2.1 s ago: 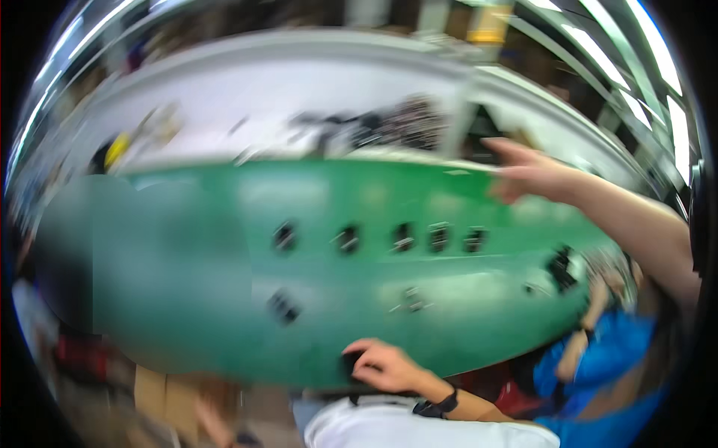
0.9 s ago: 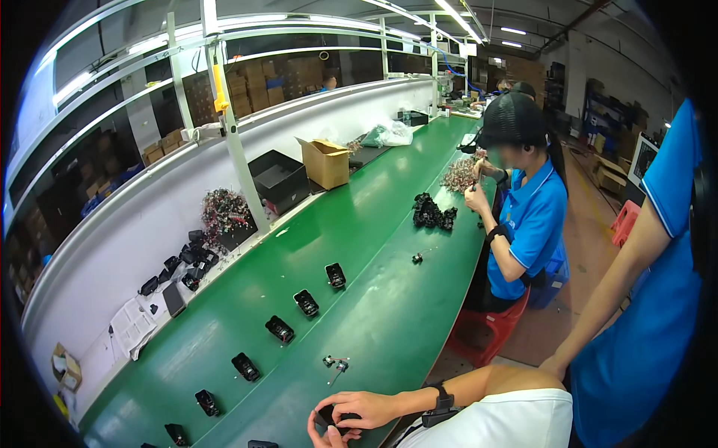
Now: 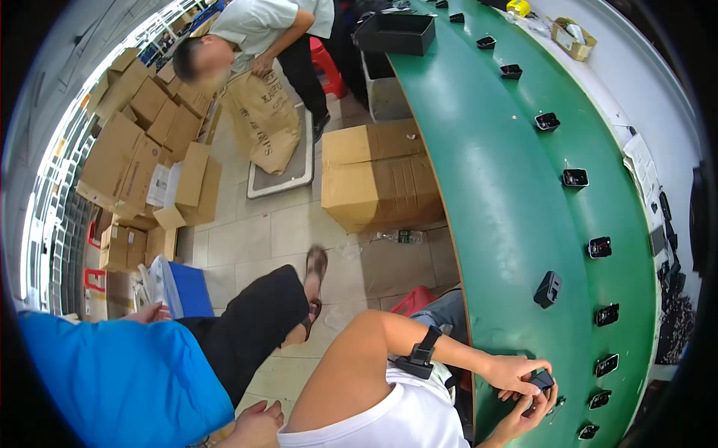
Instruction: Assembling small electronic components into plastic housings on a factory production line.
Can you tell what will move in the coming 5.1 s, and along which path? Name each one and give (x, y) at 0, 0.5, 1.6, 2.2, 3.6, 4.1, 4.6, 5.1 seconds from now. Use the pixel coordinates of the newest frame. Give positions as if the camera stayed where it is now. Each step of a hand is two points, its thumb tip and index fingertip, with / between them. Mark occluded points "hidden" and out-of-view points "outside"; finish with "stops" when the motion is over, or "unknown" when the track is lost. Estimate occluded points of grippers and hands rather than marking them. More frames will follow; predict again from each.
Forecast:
black plastic housing: (541, 382) (539, 382) (517, 386) (523, 392) (516, 387) (513, 376) (510, 378) (576, 422)
left hand: (533, 390)/(547, 373) (530, 393)/(544, 377) (513, 373)/(523, 368) (526, 382)/(529, 380) (525, 362)/(523, 359) (522, 354)/(525, 346) (519, 356)/(523, 348) (520, 357)/(528, 352)
right hand: (533, 393)/(536, 389) (532, 395)/(533, 392) (504, 384)/(505, 386) (507, 402)/(512, 404) (488, 381)/(504, 381) (490, 367)/(502, 373) (487, 368)/(505, 372) (562, 415)/(568, 421)

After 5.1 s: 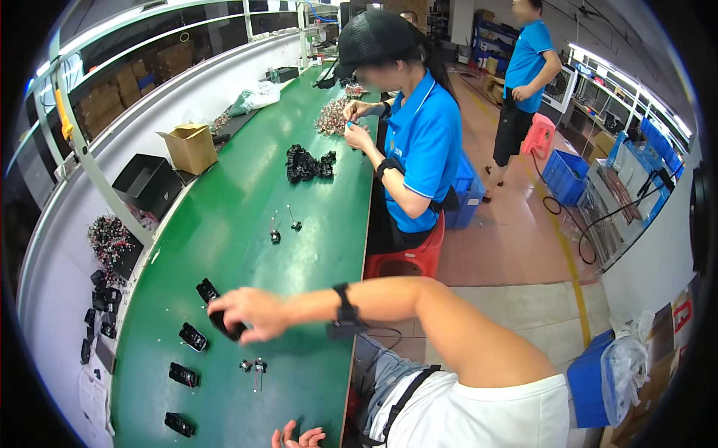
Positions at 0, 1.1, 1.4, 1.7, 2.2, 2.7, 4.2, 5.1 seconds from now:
black plastic housing: (228, 321) (217, 263) (211, 282) stops
black plastic housing: outside outside outside outside outside outside (246, 387) (237, 374)
small wired electronic component: (246, 365) (246, 365) (246, 365) (246, 365) (246, 365) (246, 365) (248, 364) (246, 345)
left hand: (287, 441)/(276, 430) (297, 436)/(289, 430) (299, 438)/(291, 431) (299, 439)/(292, 432) (300, 441)/(294, 434) (305, 443)/(298, 434) (221, 378)/(225, 373) (253, 376)/(226, 360)
right hand: (244, 341)/(238, 331) (238, 300)/(222, 283) (272, 352)/(257, 338) (283, 357)/(272, 351) (282, 360)/(273, 354) (285, 360)/(274, 355) (255, 368)/(246, 360) (251, 347)/(245, 345)

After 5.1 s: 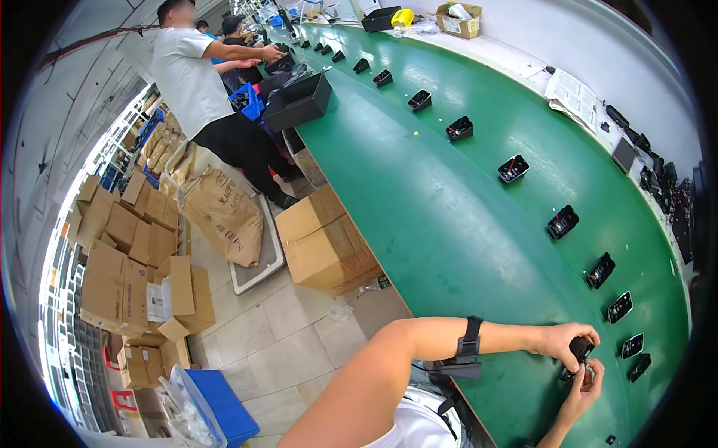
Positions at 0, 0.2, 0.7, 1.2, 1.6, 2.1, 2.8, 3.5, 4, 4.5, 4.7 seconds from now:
black plastic housing: (580, 348) (581, 350) (585, 348) (580, 339) (576, 337) (569, 337) (567, 349) (558, 331) (574, 350) (570, 360) (579, 362)
small wired electronic component: (588, 368) (587, 370) (591, 371) (582, 370) (574, 368) (569, 368) (563, 371) (576, 363) (567, 364) hidden hidden
left hand: (571, 369)/(594, 344) (566, 374)/(594, 347) (578, 367)/(597, 344) (569, 357)/(586, 335) (573, 317)/(572, 324) (569, 310)/(567, 324) (573, 324)/(565, 335) (568, 302)/(566, 318) (584, 325)/(578, 345) (591, 347)/(580, 360) (602, 347)/(585, 362)
right hand: (582, 368)/(587, 363) (583, 369)/(586, 367) (588, 369)/(590, 368) (573, 363)/(579, 358) (573, 356)/(576, 354) (568, 356)/(571, 354) (561, 360)/(565, 356) (572, 353)/(574, 350) (569, 367)/(573, 365) (571, 370)/(573, 370) (581, 370)/(579, 372)

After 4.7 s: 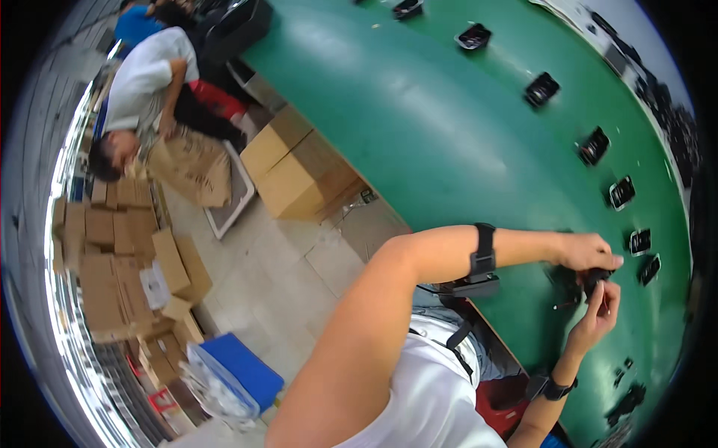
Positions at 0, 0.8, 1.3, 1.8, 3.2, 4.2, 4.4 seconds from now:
black plastic housing: (597, 277) (597, 289) (638, 350) (651, 298) (658, 307) stops
left hand: (619, 261)/(601, 276) (612, 265)/(607, 269) (594, 248)/(589, 251) (580, 267)/(587, 261) (563, 286)/(569, 287) (540, 259)/(563, 250) (533, 249)/(557, 241)
right hand: (598, 285)/(596, 286) (574, 289)/(593, 276) (638, 354)/(637, 338) (637, 300)/(645, 298) (545, 325)/(573, 308) (453, 376)/(463, 376) (424, 382)/(426, 381)

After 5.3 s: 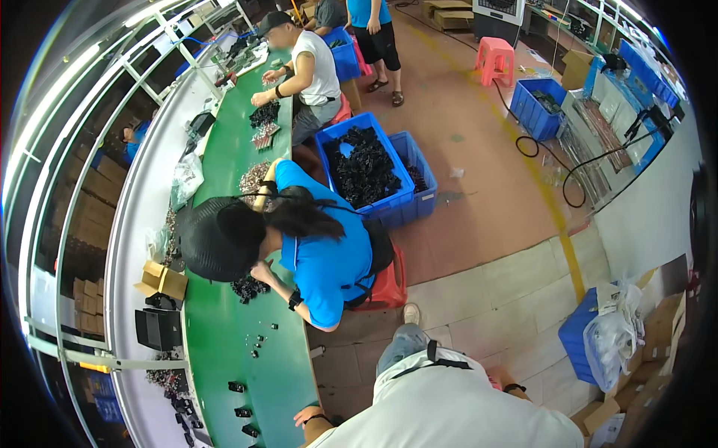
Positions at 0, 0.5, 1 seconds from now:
left hand: (299, 411)/(291, 418) (367, 348)/(364, 343) (440, 238)/(440, 239)
right hand: (488, 373)/(490, 374) (496, 323)/(495, 322) (531, 292)/(527, 291)

